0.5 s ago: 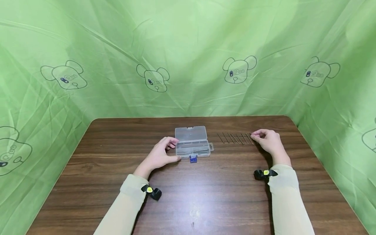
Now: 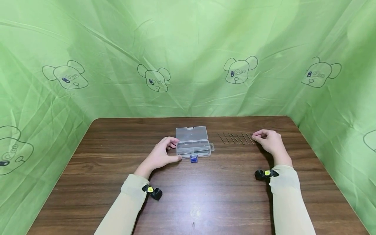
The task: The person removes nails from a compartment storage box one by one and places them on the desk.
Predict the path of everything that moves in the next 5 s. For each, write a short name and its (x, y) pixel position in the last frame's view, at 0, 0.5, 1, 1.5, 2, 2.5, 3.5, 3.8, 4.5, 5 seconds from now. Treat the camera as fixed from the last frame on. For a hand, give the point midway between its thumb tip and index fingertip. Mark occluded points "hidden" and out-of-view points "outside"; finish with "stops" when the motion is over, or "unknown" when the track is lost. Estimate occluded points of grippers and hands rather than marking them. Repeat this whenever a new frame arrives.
right hand: (254, 136) (255, 134) (249, 128) (218, 134) (195, 142) (180, 148) (181, 154) stops

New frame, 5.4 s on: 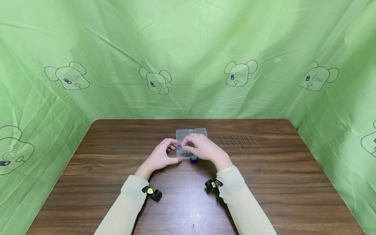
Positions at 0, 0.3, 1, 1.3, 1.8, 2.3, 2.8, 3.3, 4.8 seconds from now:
thin metal nail: (183, 146) (191, 140) (216, 139) (223, 146) (226, 152) (226, 155) stops
right hand: (182, 149) (189, 142) (215, 141) (223, 146) (225, 152) (225, 154) (226, 156) (224, 151) (183, 156)

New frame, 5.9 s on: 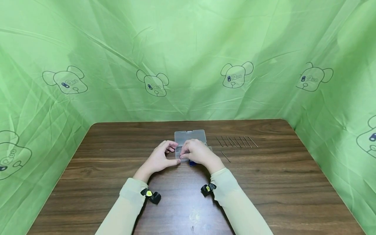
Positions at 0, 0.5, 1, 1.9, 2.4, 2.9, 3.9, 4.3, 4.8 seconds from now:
thin metal nail: hidden hidden hidden (184, 148) (195, 139) (218, 139) (231, 152) (231, 155) (231, 156)
right hand: (179, 158) (179, 158) (179, 158) (180, 149) (192, 141) (216, 140) (230, 152) (230, 155) (230, 156)

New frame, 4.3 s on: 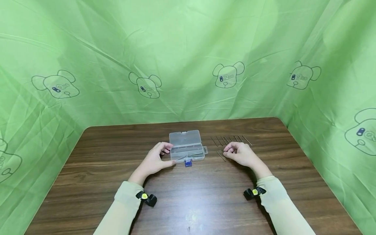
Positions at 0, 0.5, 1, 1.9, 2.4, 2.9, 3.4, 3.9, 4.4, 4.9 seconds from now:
right hand: (225, 154) (224, 155) (224, 154) (207, 138) (184, 144) (176, 155) (174, 159) stops

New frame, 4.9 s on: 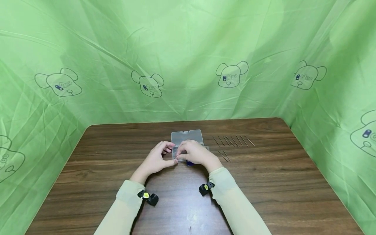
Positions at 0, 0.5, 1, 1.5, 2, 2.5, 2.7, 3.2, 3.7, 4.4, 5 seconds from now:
thin metal nail: hidden (180, 155) (179, 149) (184, 140) (193, 135) (216, 137) (226, 139) (232, 148) (233, 154) stops
right hand: (176, 158) (176, 158) (176, 150) (180, 140) (192, 136) (216, 139) (224, 140) (232, 149) (233, 153) stops

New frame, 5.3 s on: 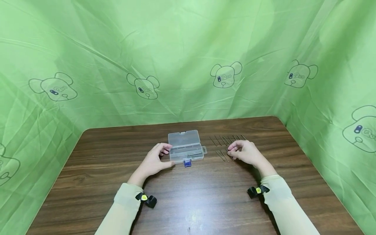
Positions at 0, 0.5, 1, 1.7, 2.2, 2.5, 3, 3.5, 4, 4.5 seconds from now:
right hand: (228, 153) (229, 151) (223, 144) (194, 146) (191, 154) (191, 156) stops

